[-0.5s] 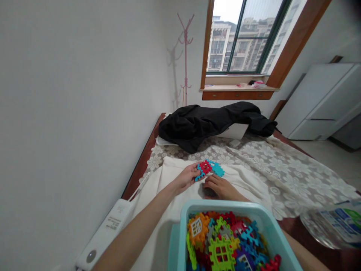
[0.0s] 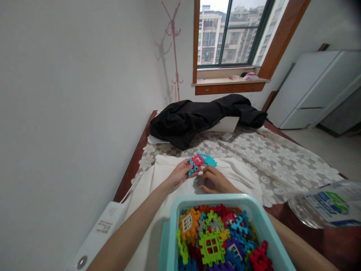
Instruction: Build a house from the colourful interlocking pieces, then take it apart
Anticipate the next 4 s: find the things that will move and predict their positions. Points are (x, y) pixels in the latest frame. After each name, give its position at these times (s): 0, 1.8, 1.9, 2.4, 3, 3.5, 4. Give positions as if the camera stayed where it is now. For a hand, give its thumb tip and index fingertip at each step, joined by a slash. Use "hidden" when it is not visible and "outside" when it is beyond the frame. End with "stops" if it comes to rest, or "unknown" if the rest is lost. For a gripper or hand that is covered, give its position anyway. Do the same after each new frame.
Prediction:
grey square piece: (199, 181) (198, 179) (198, 178) (195, 179) (192, 176) stops
left hand: (196, 165)/(195, 162) (202, 172)/(198, 164) (201, 172)/(196, 164) (201, 173)/(201, 168) (197, 168)/(195, 159) (198, 165)/(196, 162) (198, 166)/(197, 163)
right hand: (202, 187)/(203, 183) (198, 187)/(198, 181) (202, 183)/(201, 176) (210, 166)/(207, 158) (211, 165)/(211, 165) (211, 166)/(210, 161) (210, 168)/(208, 160)

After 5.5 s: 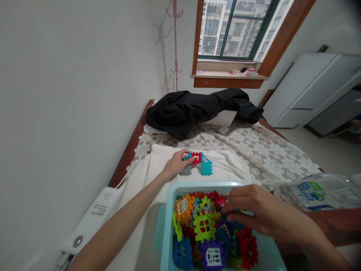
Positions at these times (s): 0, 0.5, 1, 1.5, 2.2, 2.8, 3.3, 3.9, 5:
lime green window piece: (204, 227) (204, 225) (211, 158) (203, 172) (203, 168) (197, 171) (197, 172) (197, 172) (196, 165)
left hand: (197, 159)/(193, 155) (196, 158)/(193, 156) (192, 153)/(190, 151) (194, 155)/(192, 151) (190, 154)/(192, 152) (192, 175)/(194, 166) (195, 179)/(196, 169) (194, 175)/(194, 165) (191, 165)/(184, 149)
right hand: (230, 217)/(223, 220) (210, 225)/(203, 222) (212, 159)/(224, 162) (203, 178)/(200, 173) (205, 173)/(203, 164) (198, 178)/(197, 168) (200, 177)/(196, 168) (203, 175)/(199, 165) (208, 162)/(207, 155)

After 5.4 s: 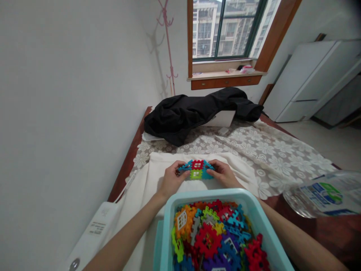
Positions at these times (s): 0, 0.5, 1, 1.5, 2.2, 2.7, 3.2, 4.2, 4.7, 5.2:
left hand: (190, 172)/(187, 167) (190, 175)/(188, 169) (192, 176)/(191, 175) (193, 175)/(192, 176) (195, 176)/(193, 176) (194, 175)/(193, 176) (191, 172)/(192, 169) (192, 171)/(192, 170) (188, 168)/(188, 166) (186, 168)/(185, 168)
right hand: (207, 171)/(207, 168) (207, 172)/(206, 167) (206, 173)/(205, 173) (206, 173)/(206, 174) (204, 174)/(204, 175) (203, 173)/(204, 173) (205, 170)/(206, 172) (205, 171)/(205, 173) (207, 170)/(205, 169) (210, 171)/(212, 173)

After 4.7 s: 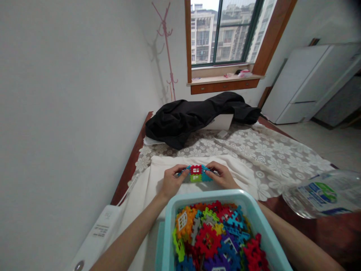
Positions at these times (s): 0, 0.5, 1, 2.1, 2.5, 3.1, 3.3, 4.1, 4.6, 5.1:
red and blue interlocking piece assembly: (196, 172) (196, 170) (196, 169) (196, 168) (197, 167) (196, 166) stops
left hand: (188, 170)/(189, 168) (187, 171)/(185, 170) (187, 173)/(187, 172) (187, 170)/(188, 170) (185, 168)/(185, 168) (184, 167)/(182, 168) (184, 168)/(182, 167) (184, 167)/(181, 167) (180, 168)/(182, 166) (181, 169)/(183, 165)
right hand: (206, 172)/(205, 171) (210, 173)/(212, 175) (211, 171)/(213, 177) (210, 170)/(211, 175) (211, 168)/(211, 171) (212, 169)/(210, 166) (212, 167)/(211, 165) (213, 167)/(212, 166) stops

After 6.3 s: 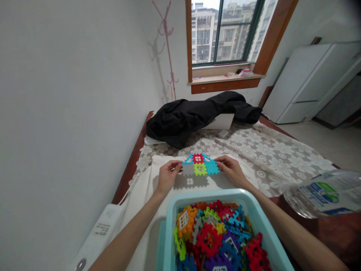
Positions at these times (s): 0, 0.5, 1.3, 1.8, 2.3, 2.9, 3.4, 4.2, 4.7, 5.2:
red and blue interlocking piece assembly: (199, 163) (199, 167) (199, 166) (198, 166) (199, 163) (199, 163) (195, 167) stops
grey square piece: (188, 170) (186, 160) (187, 164) (187, 159) (188, 163) (188, 169) (183, 184) stops
lime green window piece: (200, 169) (198, 159) (198, 164) (198, 158) (199, 162) (200, 169) (196, 174) (196, 174) (196, 174) (195, 179)
blue window piece: (231, 245) (231, 245) (231, 245) (231, 245) (231, 245) (231, 245) (231, 245) (231, 245) (228, 247) (224, 239)
left hand: (182, 165)/(182, 164) (181, 163)/(181, 168) (181, 164)/(180, 172) (182, 164)/(181, 168) (182, 164)/(183, 164) (182, 165)/(182, 163) (181, 166)/(182, 165) (191, 181)/(188, 161) (190, 180)/(192, 163) (196, 186)/(198, 174)
right hand: (216, 163)/(214, 163) (217, 163)/(216, 168) (216, 164)/(217, 171) (216, 164)/(216, 168) (215, 164)/(214, 165) (215, 164)/(215, 164) (216, 163)/(214, 164) (232, 246)/(230, 241) (234, 259)/(223, 250) (236, 241)/(216, 240)

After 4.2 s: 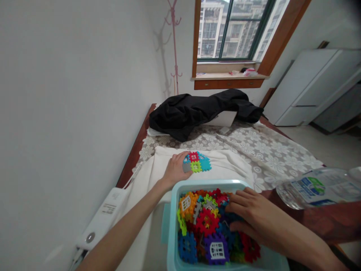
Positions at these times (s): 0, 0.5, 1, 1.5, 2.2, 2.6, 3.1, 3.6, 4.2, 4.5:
red and blue interlocking piece assembly: (196, 160) (196, 160) (196, 162) (198, 162) (193, 159) (194, 158) (198, 159) (200, 168) stops
lime green window piece: (196, 166) (196, 166) (195, 170) hidden hidden (197, 165) (195, 167) (200, 173) stops
blue window piece: (227, 226) (223, 227) (221, 220) (225, 168) (213, 166) (213, 166) (216, 168) stops
red square piece: (207, 222) (207, 222) (206, 221) (200, 175) (211, 179) (211, 179) (211, 179) hidden hidden hidden
purple window piece: hidden hidden hidden (221, 229) (221, 229) (221, 229) (221, 229) (224, 233) (189, 162) (184, 166)
left hand: (191, 171)/(190, 152) (190, 171)/(193, 154) (196, 176)/(198, 166) (197, 176)/(202, 166) (204, 175)/(210, 169) (203, 176)/(210, 171) (194, 162)/(197, 157) (185, 157)/(189, 153) (183, 163)/(185, 157) (183, 164)/(184, 160)
right hand: (228, 225)/(226, 222) (228, 236)/(220, 229) (231, 222)/(214, 221) (227, 163)/(225, 160) (215, 164)/(214, 164) (215, 164)/(213, 165) (228, 164)/(226, 167) (222, 230)/(214, 228) (191, 162)/(198, 160) (200, 163)/(197, 162)

